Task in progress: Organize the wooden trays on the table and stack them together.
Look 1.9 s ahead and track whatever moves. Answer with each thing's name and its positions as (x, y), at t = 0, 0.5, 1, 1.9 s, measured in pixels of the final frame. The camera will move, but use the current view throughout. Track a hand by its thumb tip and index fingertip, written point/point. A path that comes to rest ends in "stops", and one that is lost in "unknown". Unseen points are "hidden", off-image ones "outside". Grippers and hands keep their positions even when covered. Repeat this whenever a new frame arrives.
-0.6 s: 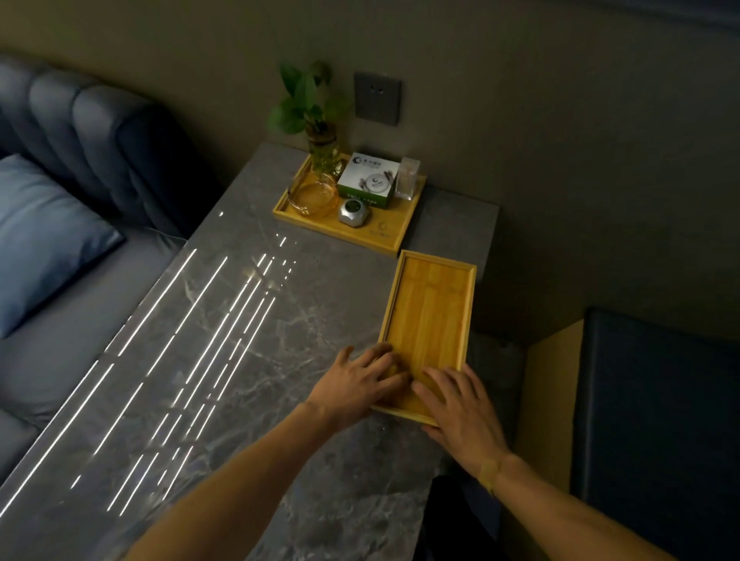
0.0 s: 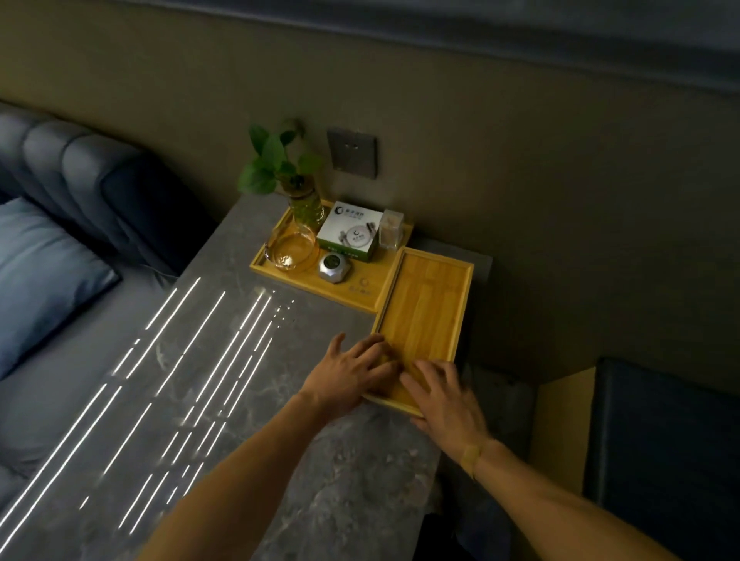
empty rectangular wooden tray: (420, 326) (428, 289) stops
left hand: (363, 392)/(395, 358) (366, 353)/(397, 322) (377, 346)/(406, 317) (367, 354)/(398, 317)
right hand: (414, 434)/(405, 381) (420, 380)/(412, 341) (423, 364)/(408, 329) (421, 376)/(413, 332)

